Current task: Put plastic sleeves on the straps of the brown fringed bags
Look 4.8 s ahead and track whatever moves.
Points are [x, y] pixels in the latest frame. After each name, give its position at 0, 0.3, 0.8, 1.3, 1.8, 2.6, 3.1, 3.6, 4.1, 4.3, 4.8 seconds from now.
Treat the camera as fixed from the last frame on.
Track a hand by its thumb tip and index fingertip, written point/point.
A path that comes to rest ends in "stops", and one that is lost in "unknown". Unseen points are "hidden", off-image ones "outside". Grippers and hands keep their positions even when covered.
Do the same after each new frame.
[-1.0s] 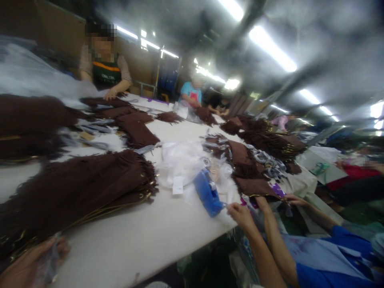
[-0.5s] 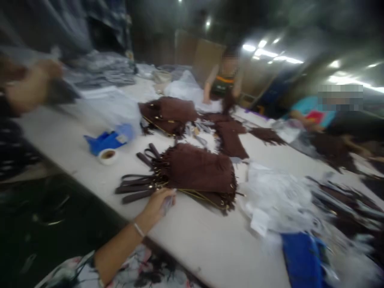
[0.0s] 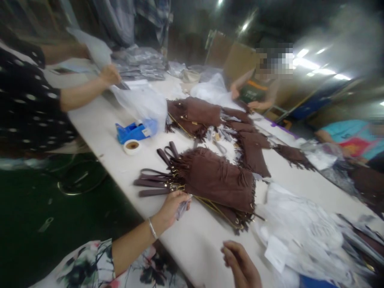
brown zipper pull in clear plastic sleeve: [182, 210] [182, 210] [181, 210] [185, 210] [185, 210] [187, 208] [186, 210] [186, 213] [188, 212] [188, 211] [188, 215]
right hand: [219, 243]/[217, 240] [193, 202]/[190, 201] [196, 200]/[189, 199] [194, 198]/[188, 200] [192, 197]/[192, 193] [188, 205]/[190, 200] [189, 207]/[190, 201] [190, 208]/[190, 201] [192, 211]/[192, 200] [192, 211]/[192, 201] [191, 210]/[190, 210]

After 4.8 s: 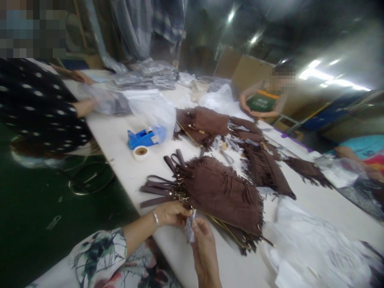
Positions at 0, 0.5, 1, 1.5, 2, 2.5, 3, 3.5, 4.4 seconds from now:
brown zipper pull in clear plastic sleeve: [191, 226] [193, 225] [194, 210] stops
brown wrist strap with gold clasp: [155, 202] [155, 202] [152, 199] [157, 208] [162, 217] stops
left hand: [193, 214]/[192, 213] [196, 212]/[196, 211] [178, 206]/[181, 202] unknown
right hand: [195, 222]/[194, 221] [193, 222]/[191, 218] [219, 216]/[217, 218] [262, 251]/[255, 251] outside outside outside outside outside

